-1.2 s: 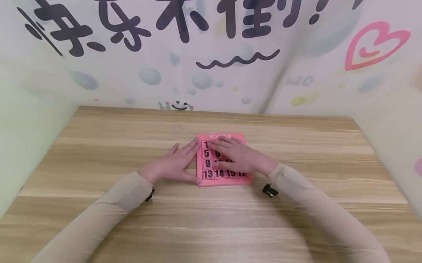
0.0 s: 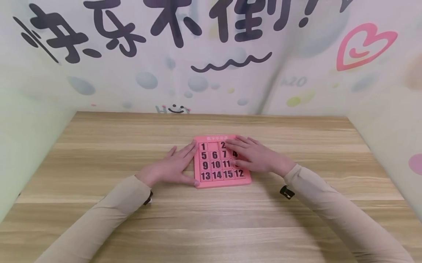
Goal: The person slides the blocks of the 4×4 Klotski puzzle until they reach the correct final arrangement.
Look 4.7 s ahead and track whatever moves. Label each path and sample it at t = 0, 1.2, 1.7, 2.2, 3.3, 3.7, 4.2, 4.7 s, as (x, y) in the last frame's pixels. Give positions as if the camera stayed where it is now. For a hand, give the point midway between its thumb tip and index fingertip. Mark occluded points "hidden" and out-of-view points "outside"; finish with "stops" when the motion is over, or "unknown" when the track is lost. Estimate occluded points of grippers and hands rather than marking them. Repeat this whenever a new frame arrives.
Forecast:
pink number 2 tile: (224, 145) (221, 145) (217, 146) hidden (213, 146) stops

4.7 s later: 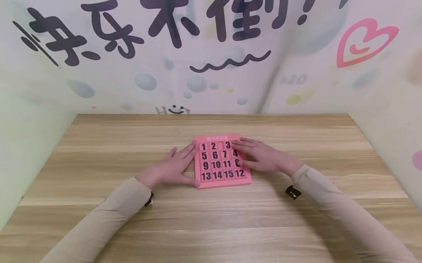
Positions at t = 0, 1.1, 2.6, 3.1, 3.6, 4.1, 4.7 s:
pink number 4 tile: (235, 153) (235, 154) (234, 149) (233, 145) stops

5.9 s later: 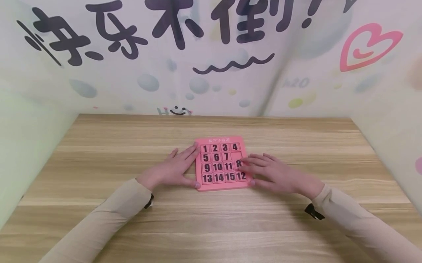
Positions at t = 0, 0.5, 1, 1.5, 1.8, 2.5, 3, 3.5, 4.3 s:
pink number 8 tile: (239, 164) (238, 160) (237, 156) stops
pink number 12 tile: (241, 176) (241, 176) (241, 176) (241, 176) (241, 176) (241, 176) (241, 175) (241, 172) (239, 168)
right hand: (244, 175) (243, 172) (242, 168) (242, 168) (241, 168) (246, 177) (246, 185) unknown

